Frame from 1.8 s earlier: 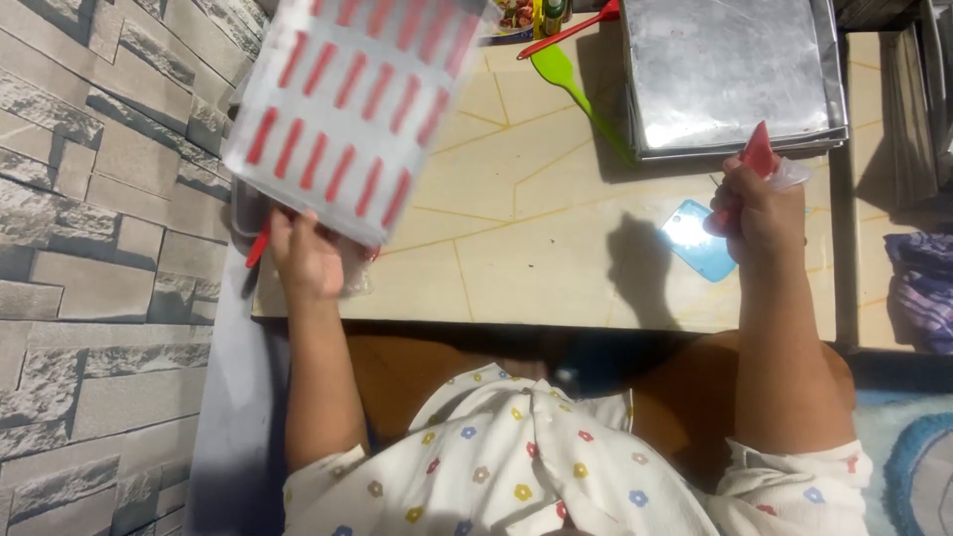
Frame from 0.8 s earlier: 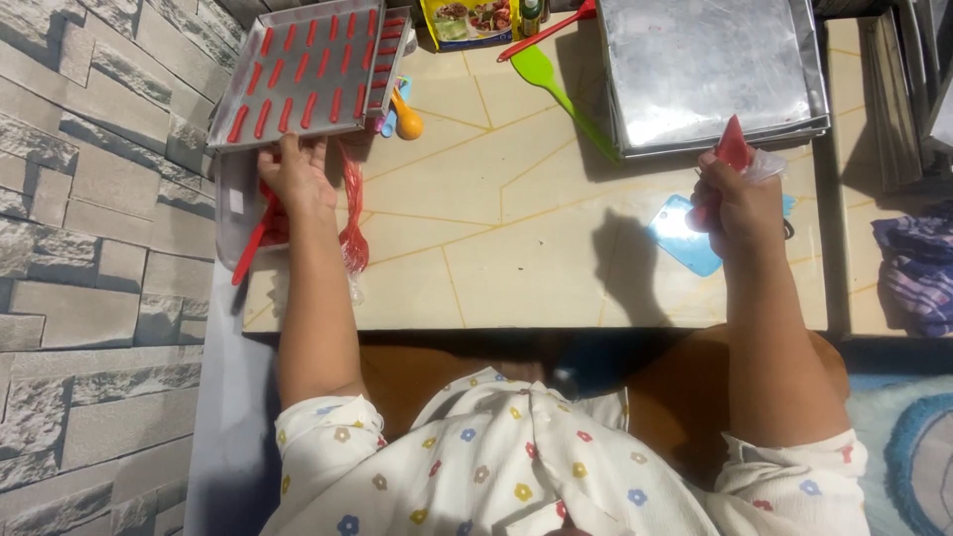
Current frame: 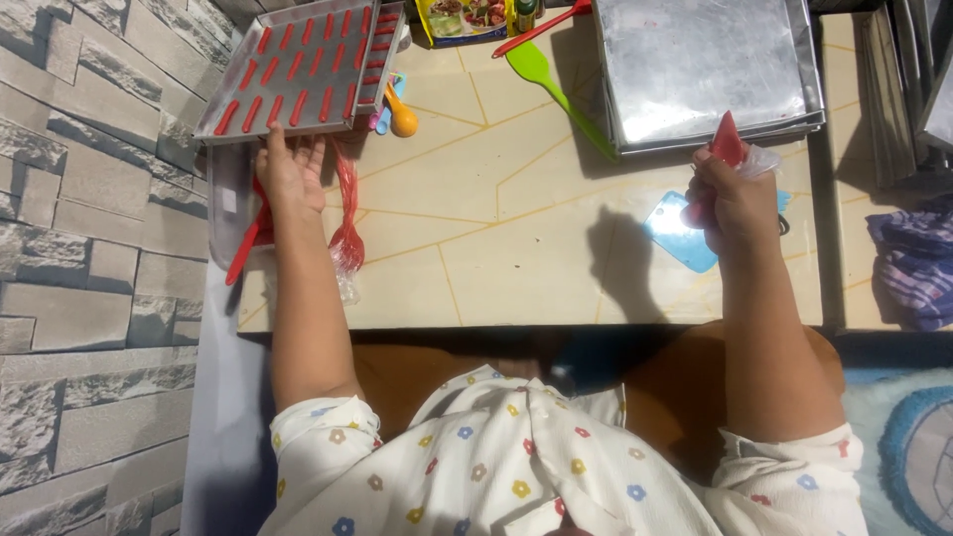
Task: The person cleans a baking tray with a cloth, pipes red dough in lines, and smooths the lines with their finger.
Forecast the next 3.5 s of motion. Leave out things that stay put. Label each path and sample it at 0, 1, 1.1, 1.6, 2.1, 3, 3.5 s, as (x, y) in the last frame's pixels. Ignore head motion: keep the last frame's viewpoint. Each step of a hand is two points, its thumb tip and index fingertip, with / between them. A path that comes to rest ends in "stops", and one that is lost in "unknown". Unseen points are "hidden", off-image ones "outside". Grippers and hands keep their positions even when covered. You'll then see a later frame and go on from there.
piping bag of red dough: (725, 161) (718, 161) (718, 162) (716, 163) (710, 165) (821, 141) (822, 132)
left hand: (275, 123)/(268, 137) (275, 116)/(290, 103) (278, 115)/(290, 103) (286, 117)/(290, 116) (275, 116)/(279, 127) (508, 141)/(513, 140) (614, 100)/(604, 100)
right hand: (699, 158)/(711, 159) (692, 157)/(706, 151) (690, 158)/(704, 155) (685, 161)/(703, 152) (681, 165)/(698, 153) (796, 125)/(811, 133) (792, 121)/(812, 128)

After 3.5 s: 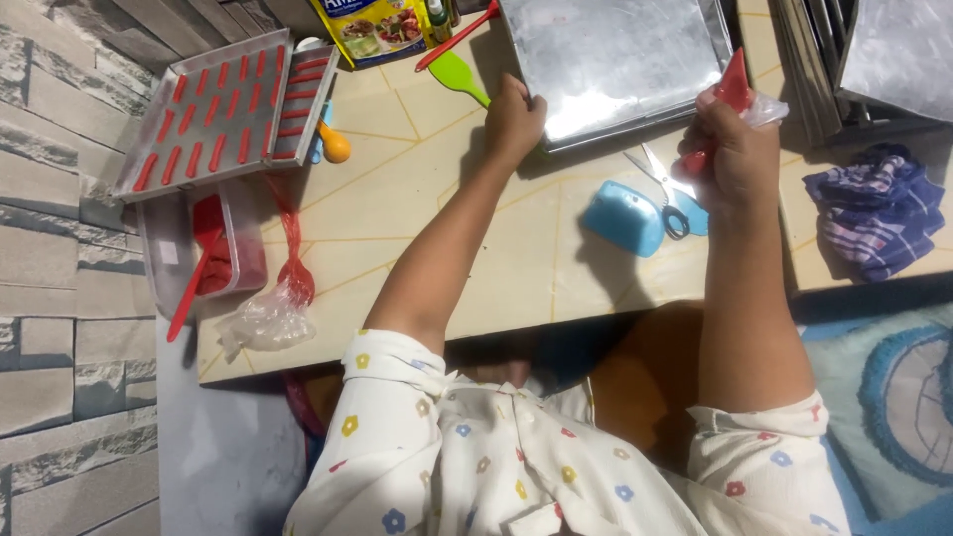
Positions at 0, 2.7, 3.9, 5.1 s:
piping bag of red dough: (727, 107) (620, 165) stops
empty metal baking tray: (614, 54) (424, 235) (418, 226) (420, 234)
blue checked cloth: (874, 211) hidden (396, 199) (484, 263)
left hand: (537, 97)/(528, 99) (357, 270)/(351, 256) (360, 268)/(358, 244) (361, 266)/(358, 240)

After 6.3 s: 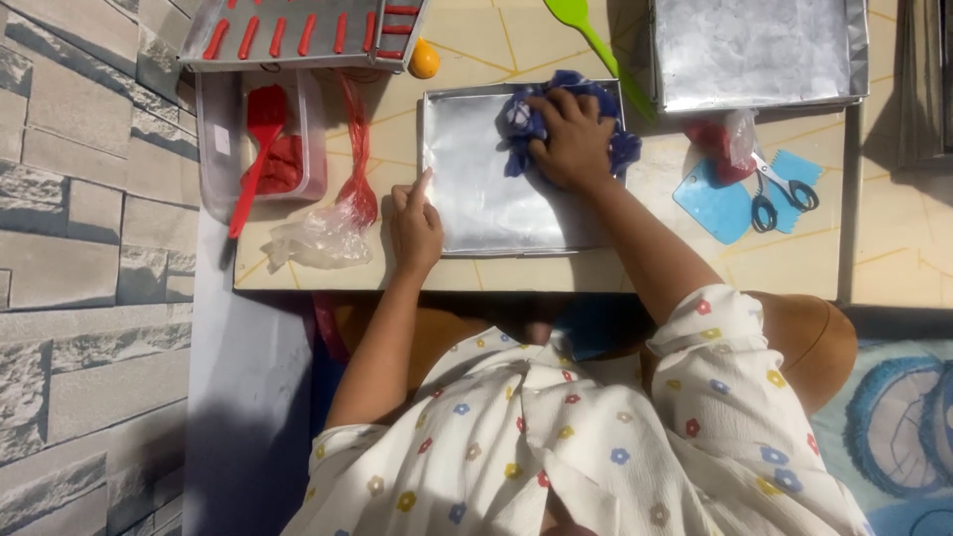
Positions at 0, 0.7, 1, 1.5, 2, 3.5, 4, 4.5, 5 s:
blue checked cloth: (569, 128) (564, 203) (574, 163) (567, 138) (497, 141) (569, 161) (523, 137) (487, 133) (489, 193)
right hand: (532, 139)/(528, 97) (531, 223)/(532, 174) (541, 168)/(578, 120) (536, 141)/(576, 89) (460, 160)/(470, 104) (537, 175)/(534, 132) (486, 152)/(489, 103) (442, 151)/(440, 105) (458, 221)/(444, 187)

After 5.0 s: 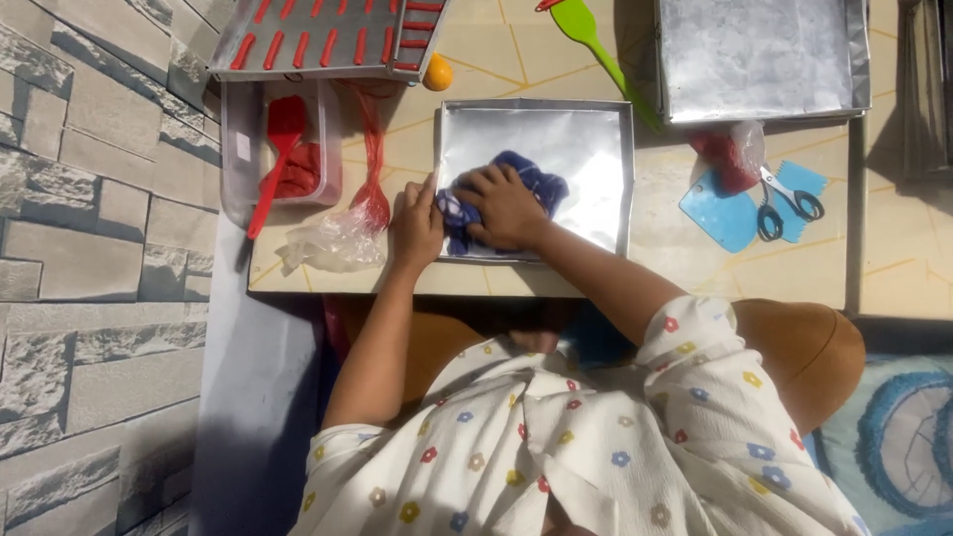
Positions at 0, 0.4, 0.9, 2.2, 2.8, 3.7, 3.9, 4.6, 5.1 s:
blue checked cloth: (499, 201) (538, 212) (581, 172) (573, 201) (552, 160) (497, 146) (512, 145) (575, 169) (521, 190)
right hand: (469, 228)/(455, 195) (511, 243)/(493, 212) (548, 184)/(550, 144) (540, 214)/(538, 171) (521, 166)/(528, 122) (458, 159)/(453, 119) (477, 162)/(471, 123) (542, 178)/(543, 137) (485, 203)/(482, 160)

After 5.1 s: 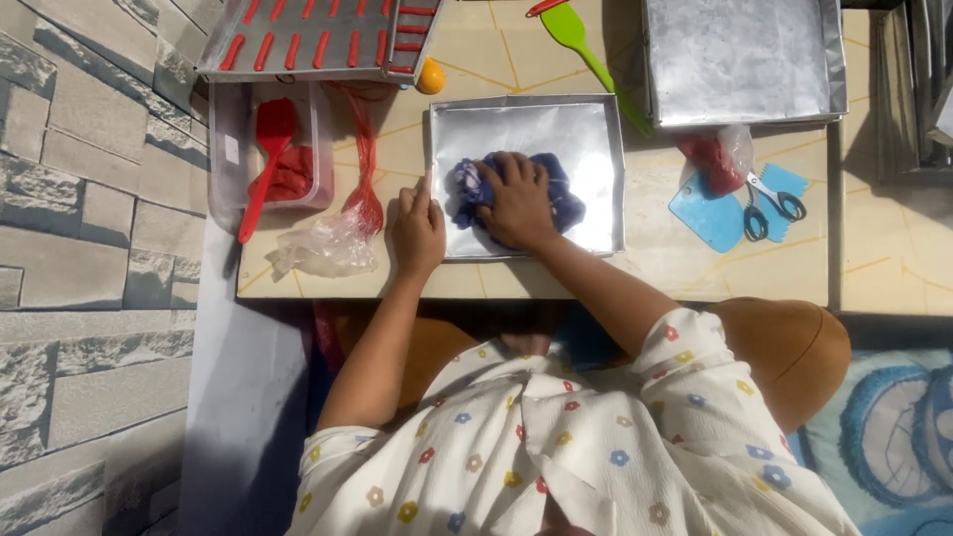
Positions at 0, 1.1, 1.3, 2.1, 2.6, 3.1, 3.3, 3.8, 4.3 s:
blue checked cloth: (515, 194) (569, 199) (572, 184) (514, 149) (495, 196) (500, 216) (495, 208) (494, 165) (497, 147)
right hand: (479, 207)/(476, 164) (540, 204)/(542, 168) (543, 189)/(546, 152) (473, 161)/(478, 118) (460, 217)/(453, 177) (467, 245)/(455, 211) (460, 231)/(451, 195) (454, 178)/(449, 141) (457, 163)/(456, 126)

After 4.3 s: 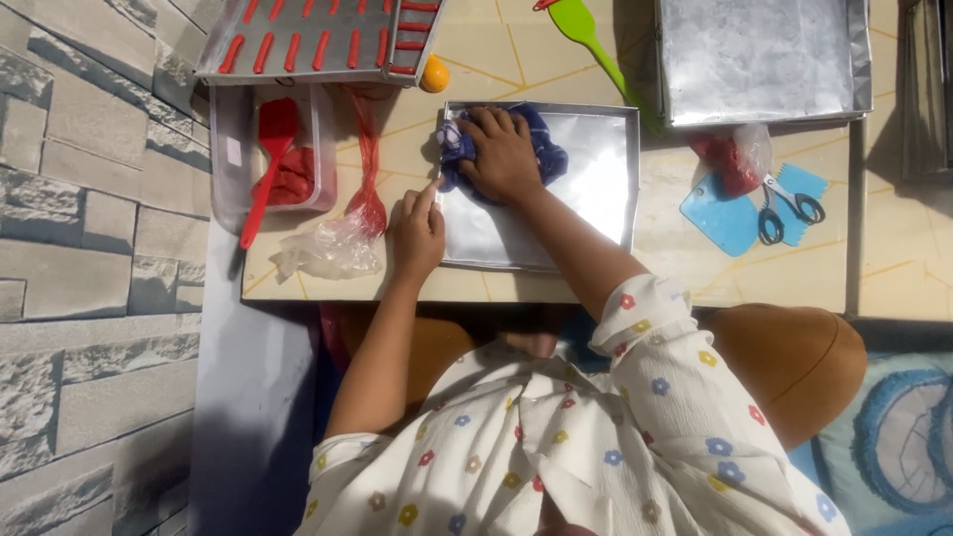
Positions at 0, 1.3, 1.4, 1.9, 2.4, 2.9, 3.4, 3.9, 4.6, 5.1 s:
blue checked cloth: (502, 146) (547, 216) (537, 217) (498, 211) (499, 176) (533, 148) (579, 160) (578, 191) (575, 219) (580, 176)
right hand: (461, 163)/(460, 124) (510, 238)/(505, 189) (501, 239)/(494, 191) (463, 238)/(451, 193) (465, 195)/(456, 157) (496, 168)/(493, 125) (539, 171)/(543, 128) (543, 205)/(546, 160) (540, 234)/(539, 188) (548, 191)/(550, 143)

